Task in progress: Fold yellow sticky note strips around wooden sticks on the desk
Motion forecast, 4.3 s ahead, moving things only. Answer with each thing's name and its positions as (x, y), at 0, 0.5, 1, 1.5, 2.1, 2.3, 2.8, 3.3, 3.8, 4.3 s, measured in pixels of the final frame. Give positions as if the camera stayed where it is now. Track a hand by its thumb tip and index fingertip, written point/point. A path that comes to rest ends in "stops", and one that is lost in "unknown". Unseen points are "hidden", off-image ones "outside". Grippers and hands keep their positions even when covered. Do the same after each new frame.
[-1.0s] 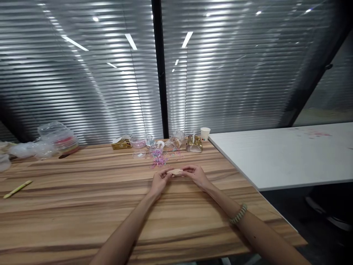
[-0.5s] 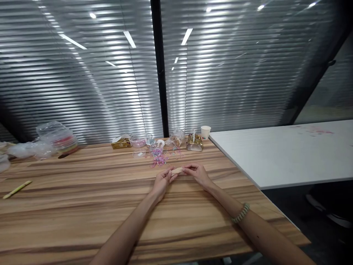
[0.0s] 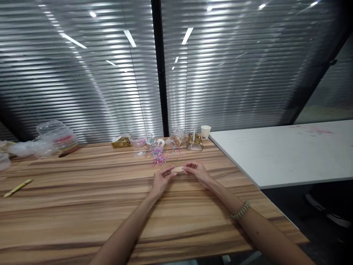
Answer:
purple metallic twist tie: hidden hidden hidden hidden (153, 167) (152, 167) (173, 172) (176, 174) (177, 174) (180, 175)
left hand: (177, 174)/(175, 167) (175, 172)/(174, 170) (177, 171)/(176, 172) (164, 166)/(163, 165) (153, 168)/(153, 168) (153, 168)/(153, 169) (176, 171)/(173, 172) (178, 172)/(177, 172) (178, 173)/(176, 171) (178, 178)/(180, 178)
right hand: (183, 168)/(184, 168) (182, 171)/(179, 170) (178, 178)/(175, 175) (182, 175)/(179, 175) (183, 173)/(179, 174) (183, 172)/(179, 173) (180, 168)/(178, 174) (177, 172)/(173, 172) (177, 174)/(175, 174) (182, 170)/(181, 173)

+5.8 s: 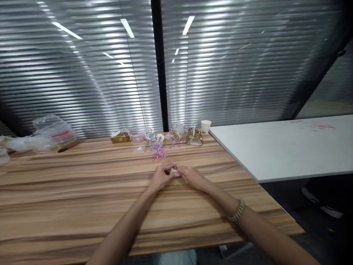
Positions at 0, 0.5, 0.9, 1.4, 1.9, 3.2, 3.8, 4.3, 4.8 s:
pale yellow rolled paper strip: (176, 172) (178, 164) (183, 159) (175, 167) stops
purple metallic twist tie: (175, 169) (178, 168) (182, 165) (174, 172) (170, 170) (170, 163) (170, 169) (170, 166) (171, 168)
left hand: (179, 174)/(178, 165) (178, 168)/(180, 172) (182, 175)/(185, 177) (172, 165)/(171, 172) (170, 164)/(172, 166) (170, 162)/(171, 161) (177, 171)/(176, 166) (172, 166)/(171, 166) (175, 170)/(173, 165)
right hand: (178, 173)/(174, 174) (180, 165)/(178, 169) (184, 159)/(183, 166) (178, 169)/(177, 172) (179, 173)/(173, 170) (179, 171)/(174, 171) (178, 171)/(174, 169) (180, 166)/(178, 164) (179, 166)/(180, 166)

